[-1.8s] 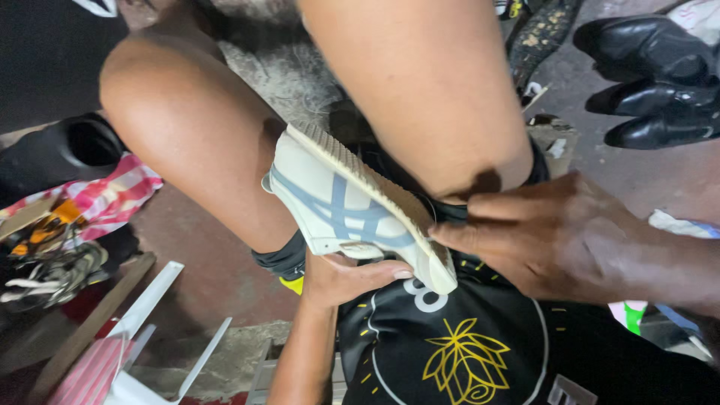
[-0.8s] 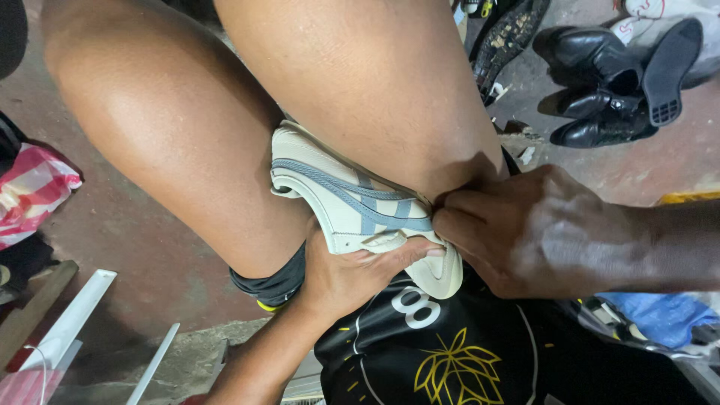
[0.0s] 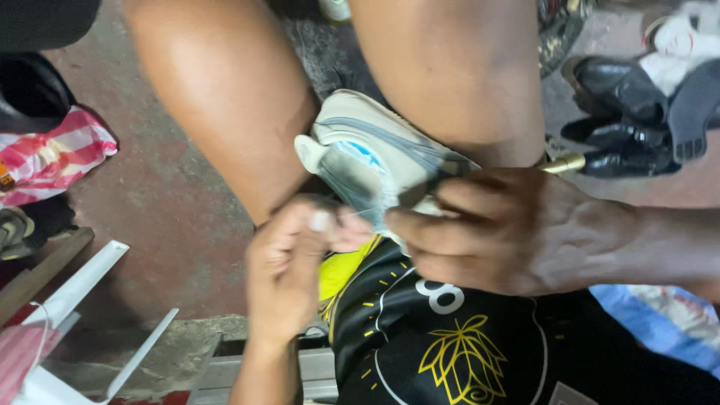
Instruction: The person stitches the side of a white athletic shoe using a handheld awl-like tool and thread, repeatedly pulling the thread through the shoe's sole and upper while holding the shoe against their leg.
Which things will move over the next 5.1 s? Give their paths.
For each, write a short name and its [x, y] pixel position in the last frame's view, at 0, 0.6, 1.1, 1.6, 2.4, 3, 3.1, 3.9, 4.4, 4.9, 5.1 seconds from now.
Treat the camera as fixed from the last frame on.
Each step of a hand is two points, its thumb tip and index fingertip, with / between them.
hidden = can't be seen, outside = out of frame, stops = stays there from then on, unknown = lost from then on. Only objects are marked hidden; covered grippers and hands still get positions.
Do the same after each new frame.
white sneaker with blue-gray stripes: [382, 163] [394, 168] [407, 164] [403, 201] [378, 208] [371, 207] [374, 216] [374, 205] [382, 207] [397, 211] [438, 194]
brass-handled stitching awl: [560, 164] [560, 164] [560, 164] [507, 204] [482, 218] [473, 222] [484, 228] [476, 212] hidden hidden hidden
white stitching thread: [362, 211] [254, 210] hidden hidden hidden hidden hidden hidden hidden [501, 200] [496, 200]
left hand: [315, 220]/[335, 222] [401, 211]/[389, 194] [379, 209]/[385, 214] [394, 223]/[411, 204] [374, 227]/[379, 199] [375, 245]/[372, 207] [372, 253]/[371, 215] [385, 234]/[377, 200] [384, 241]/[384, 204] [361, 228]/[370, 212] [407, 236]/[399, 218]
right hand: [434, 261]/[422, 249] [457, 255]/[454, 251] [457, 260]/[456, 256] [510, 216]/[507, 181] [512, 246]/[481, 217] [509, 244]/[472, 217] [507, 237]/[482, 228] [496, 238]/[476, 206] [497, 217]/[491, 213] [531, 197]/[585, 185] [525, 227]/[577, 212]

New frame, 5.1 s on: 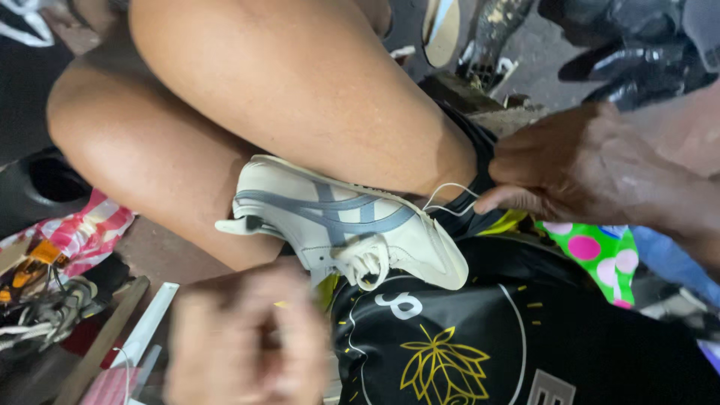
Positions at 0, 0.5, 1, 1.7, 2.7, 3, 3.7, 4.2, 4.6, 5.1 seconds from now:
white sneaker with blue-gray stripes: [347, 220] [347, 220] [334, 215] [327, 206] [327, 204] [346, 224] [358, 226] [350, 227] [347, 225] [358, 224]
brass-handled stitching awl: hidden [490, 203] [453, 255] [501, 222] [455, 236] [464, 209] [464, 212] [461, 219] [469, 212] [464, 217]
white stitching thread: [450, 194] [425, 219] [371, 267] [422, 261] [426, 248] [443, 208] [462, 202] [263, 255] [447, 202] [442, 207]
left hand: [322, 269]/[310, 254] [409, 229]/[413, 217] [343, 283]/[350, 272] [434, 286]/[429, 185] [416, 254]/[398, 187] [260, 249]/[264, 221] [354, 249]/[362, 238] [210, 247]/[208, 284] [305, 243]/[305, 221] [333, 259]/[340, 233]
right hand: [482, 216]/[538, 188] [456, 227]/[437, 209] [416, 247]/[401, 231] [452, 260]/[447, 255] [467, 258]/[418, 212] [444, 279]/[405, 186] [428, 273]/[401, 202] [420, 260]/[403, 202] [431, 258]/[414, 199] [430, 266]/[406, 205]

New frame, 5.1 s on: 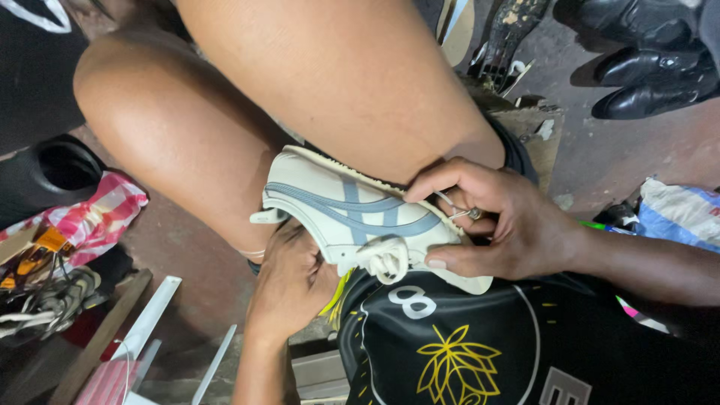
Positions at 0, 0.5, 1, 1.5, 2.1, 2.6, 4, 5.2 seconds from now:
white sneaker with blue-gray stripes: [369, 217] [369, 222] [365, 225] [364, 228] [371, 223] [349, 237] [335, 216] [348, 194]
brass-handled stitching awl: [472, 214] [471, 216] [486, 193] [509, 159] [473, 169] [473, 145] [421, 239] hidden
white stitching thread: [450, 204] [451, 215] [458, 211] [246, 255] [254, 250] [434, 234] [394, 202] hidden
left hand: [340, 253]/[347, 227] [344, 242]/[350, 233] [326, 241]/[327, 242] [342, 259]/[356, 232] [349, 292]/[347, 243] [377, 316]/[334, 230] [387, 272]/[367, 236] [416, 225]/[398, 208]
right hand: [437, 262]/[415, 201] [487, 229]/[426, 175] [467, 224]/[483, 218] [499, 164]/[498, 195] [450, 198]/[458, 218] [475, 168]/[446, 175] [516, 271]/[430, 232] [455, 227]/[449, 207]

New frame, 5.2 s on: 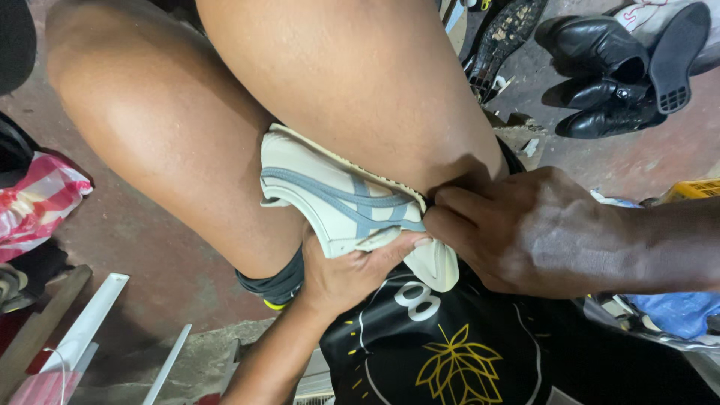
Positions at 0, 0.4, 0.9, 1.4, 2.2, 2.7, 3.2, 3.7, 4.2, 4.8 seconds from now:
white sneaker with blue-gray stripes: [354, 202] [362, 213] [340, 188] [343, 201] [371, 215] [376, 214] [369, 217] [371, 245] [360, 199] [356, 211]
brass-handled stitching awl: hidden hidden [519, 191] [519, 191] hidden hidden hidden [448, 224] [517, 172] [517, 172]
left hand: [424, 239]/[406, 220] [376, 269]/[367, 243] [308, 242]/[347, 227] [193, 260]/[181, 255] [376, 269]/[364, 268] [378, 244]/[380, 225] [375, 264]/[370, 239] [314, 252]/[334, 224] [331, 250]/[364, 210] [355, 258]/[337, 237]
right hand: [460, 242]/[456, 222] [490, 234]/[465, 209] [403, 289]/[367, 288] [398, 269]/[365, 261] [413, 266]/[395, 207] [483, 239]/[469, 210] [488, 231]/[458, 214] [494, 248]/[455, 233] [409, 298]/[356, 272] [446, 287]/[426, 289]

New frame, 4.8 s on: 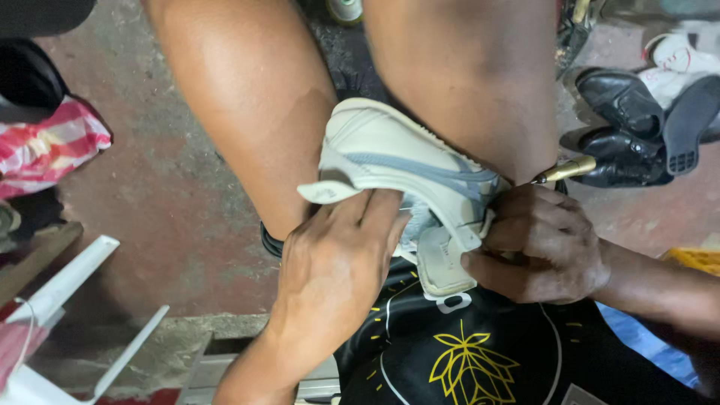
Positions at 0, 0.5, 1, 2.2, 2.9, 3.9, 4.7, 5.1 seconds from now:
white sneaker with blue-gray stripes: [411, 180] [413, 179] [406, 190] [385, 195] [385, 195] [435, 163] [430, 175] [503, 163]
brass-handled stitching awl: [565, 170] [565, 170] [503, 200] [463, 213] hidden [510, 240] [519, 231] [501, 248]
white stitching thread: hidden hidden hidden hidden hidden [524, 213] [491, 244] [510, 272]
left hand: [405, 223]/[391, 199] [382, 260]/[381, 256] [408, 223]/[413, 210] [392, 223]/[391, 198] [396, 237]/[397, 202] [520, 213]/[530, 198] [440, 243]/[475, 222] [511, 267]/[564, 172]
right hand: [483, 270]/[471, 264] [467, 267]/[456, 258] [505, 226]/[505, 184] [510, 231]/[480, 205] [498, 228]/[537, 207] [520, 268]/[505, 231] [513, 260]/[511, 255] [478, 250]/[480, 224]

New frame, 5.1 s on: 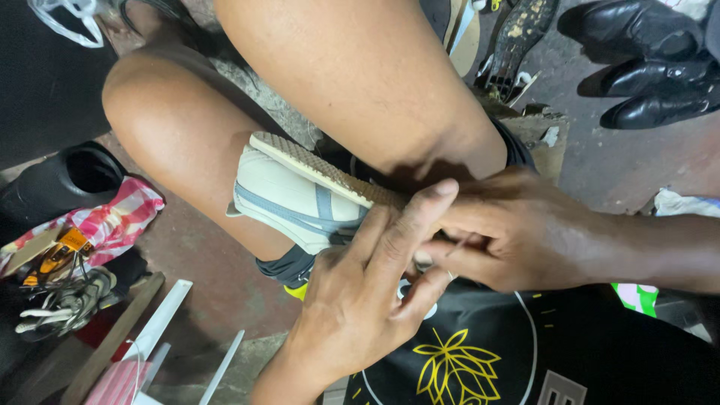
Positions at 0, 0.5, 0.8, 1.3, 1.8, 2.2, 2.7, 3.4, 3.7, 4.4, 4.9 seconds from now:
white sneaker with blue-gray stripes: [332, 205] [326, 198] [344, 196] [351, 200] [348, 202] [347, 207] [346, 214] [343, 209] [350, 213] [342, 216] [343, 221]
brass-handled stitching awl: [461, 242] [465, 236] [467, 233] [472, 209] [476, 201] [468, 207] [466, 209] [469, 209] [483, 195] [510, 168] [465, 155]
white stitching thread: [448, 273] [444, 260] [451, 247] [468, 189] [471, 176] [469, 190] [251, 236] [440, 209] [443, 210] [452, 197] [233, 233]
left hand: [444, 270]/[437, 179] [453, 258]/[410, 146] [446, 257]/[431, 166] [328, 241]/[331, 215] [276, 220]/[291, 239] [308, 237]/[304, 235] [174, 231]/[163, 229] [334, 245]/[342, 228] [336, 243]/[343, 234] [322, 253]/[331, 235] [345, 258]/[349, 241]
right hand: [430, 252]/[429, 225] [525, 183]/[469, 158] [471, 257]/[428, 200] [440, 264]/[415, 187] [435, 248]/[415, 188] [430, 253]/[411, 196] [430, 255]/[414, 197] [450, 263]/[419, 163] [490, 235]/[446, 156] [479, 191]/[482, 179] [465, 181]/[466, 210]

